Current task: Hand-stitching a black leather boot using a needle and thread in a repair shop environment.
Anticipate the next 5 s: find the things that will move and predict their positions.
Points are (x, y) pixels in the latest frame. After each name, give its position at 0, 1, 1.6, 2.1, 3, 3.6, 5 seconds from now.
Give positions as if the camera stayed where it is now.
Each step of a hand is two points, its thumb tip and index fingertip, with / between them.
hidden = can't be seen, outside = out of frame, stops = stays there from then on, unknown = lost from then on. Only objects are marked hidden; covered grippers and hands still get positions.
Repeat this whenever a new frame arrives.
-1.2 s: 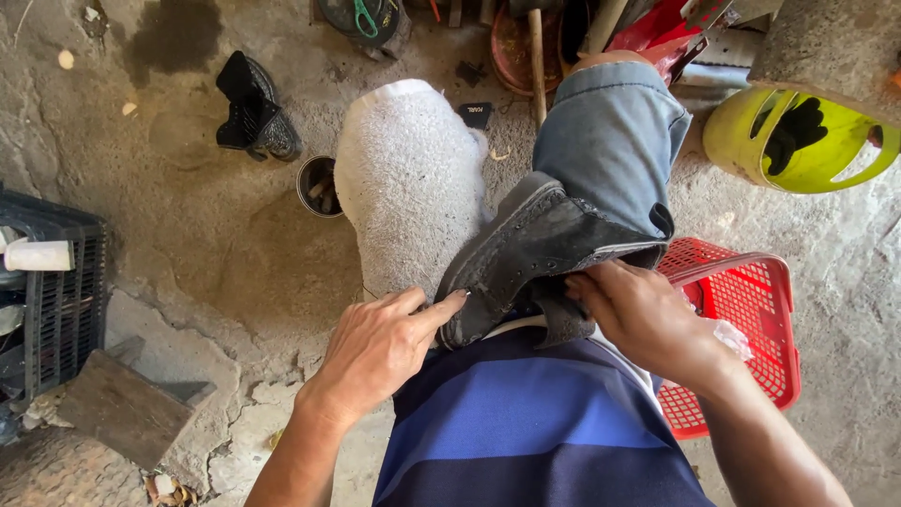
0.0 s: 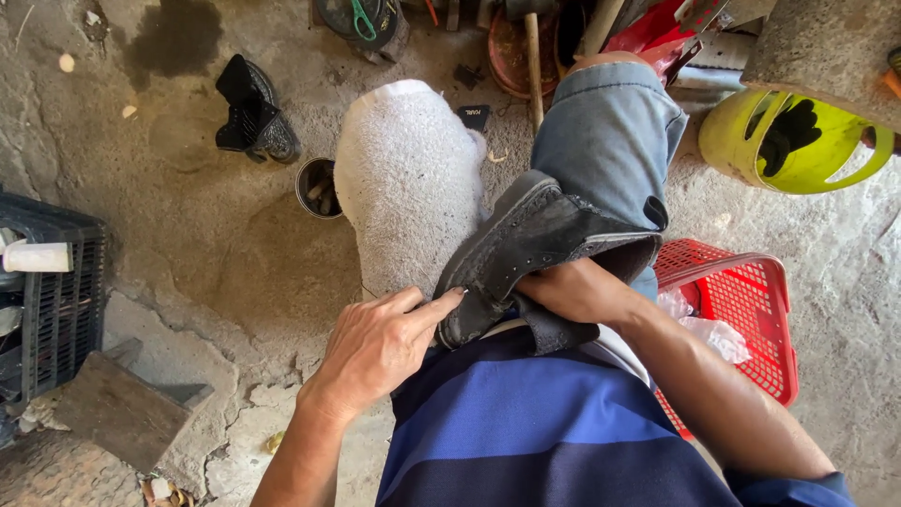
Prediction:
stitching awl needle: (458, 294) (455, 288) (365, 312) (359, 307) (398, 355) (432, 330) (440, 339)
left hand: (431, 315)/(465, 293) (437, 310)/(450, 294) (400, 316)/(360, 324) (395, 292)/(398, 286) (430, 348)/(393, 362) (422, 318)/(422, 313) (448, 317)/(449, 302)
right hand: (524, 256)/(530, 254) (507, 268)/(520, 275) (518, 269)/(527, 263) (522, 266)/(541, 265) (531, 268)/(522, 253) (531, 267)/(539, 261) (544, 274)/(537, 270)

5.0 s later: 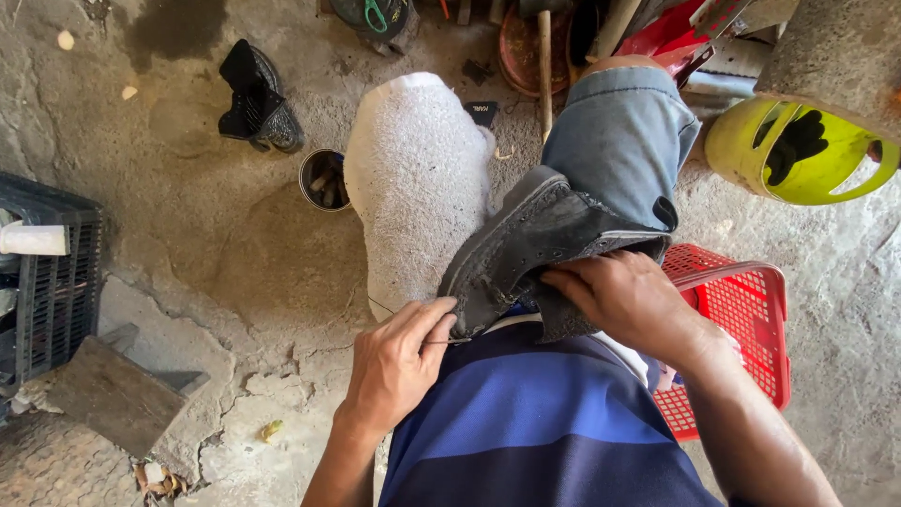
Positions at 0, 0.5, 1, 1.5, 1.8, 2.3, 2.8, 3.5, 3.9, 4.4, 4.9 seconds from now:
stitching awl needle: (443, 341) (454, 347) (449, 342) (441, 342) (410, 334) (455, 307) (460, 308) (456, 309) (456, 300) stops
left hand: (452, 319)/(454, 304) (449, 315)/(468, 294) (462, 318)/(464, 296) (460, 320)/(459, 295) (422, 328)/(427, 312) (429, 349)/(450, 315) (444, 351)/(455, 313) (444, 332)/(472, 302) (436, 328)/(456, 298) stops
right hand: (550, 280)/(542, 275) (560, 261)/(579, 268) (587, 286)/(592, 296) (541, 278)/(572, 282) (500, 295)/(485, 284) (488, 309)/(486, 280) (486, 304)/(489, 282) (475, 302)/(481, 276) (640, 296)/(633, 288) (557, 280)/(548, 278) (565, 282)/(565, 262)

